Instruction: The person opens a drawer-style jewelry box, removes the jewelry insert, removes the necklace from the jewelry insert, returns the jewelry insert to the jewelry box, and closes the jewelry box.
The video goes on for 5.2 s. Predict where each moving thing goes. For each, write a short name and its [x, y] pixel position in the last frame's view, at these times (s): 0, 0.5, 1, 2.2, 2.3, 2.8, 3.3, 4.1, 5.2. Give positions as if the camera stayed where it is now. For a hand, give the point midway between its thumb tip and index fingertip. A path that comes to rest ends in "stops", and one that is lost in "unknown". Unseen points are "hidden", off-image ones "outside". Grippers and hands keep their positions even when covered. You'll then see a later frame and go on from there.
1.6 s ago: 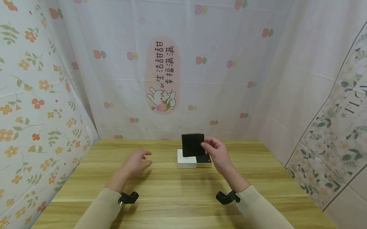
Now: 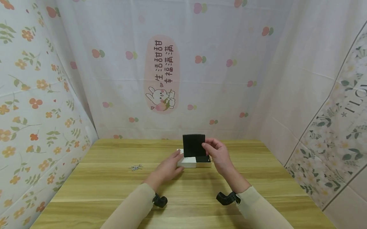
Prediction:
black square jewelry insert: [194, 145] [195, 144] [197, 142] [202, 142] [202, 143] [203, 146] [204, 151] [204, 153] [202, 155]
right hand: [205, 145] [206, 143] [208, 141] [212, 141] [212, 141] [212, 144] [213, 148] [214, 151] [210, 156]

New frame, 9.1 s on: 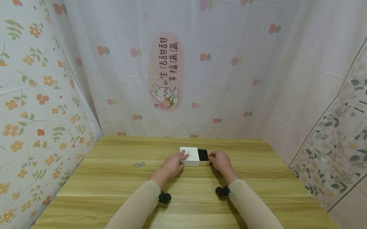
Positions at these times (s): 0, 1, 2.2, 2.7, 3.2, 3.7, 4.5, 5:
white drawer-style jewelry box: [190, 156] [190, 156] [190, 156] [190, 156] [190, 156] [190, 156] [188, 153] [184, 145]
left hand: [187, 159] [187, 160] [188, 160] [188, 160] [188, 160] [188, 160] [200, 168] [195, 158]
right hand: [212, 158] [209, 158] [201, 158] [201, 158] [201, 158] [202, 158] [212, 157] [212, 157]

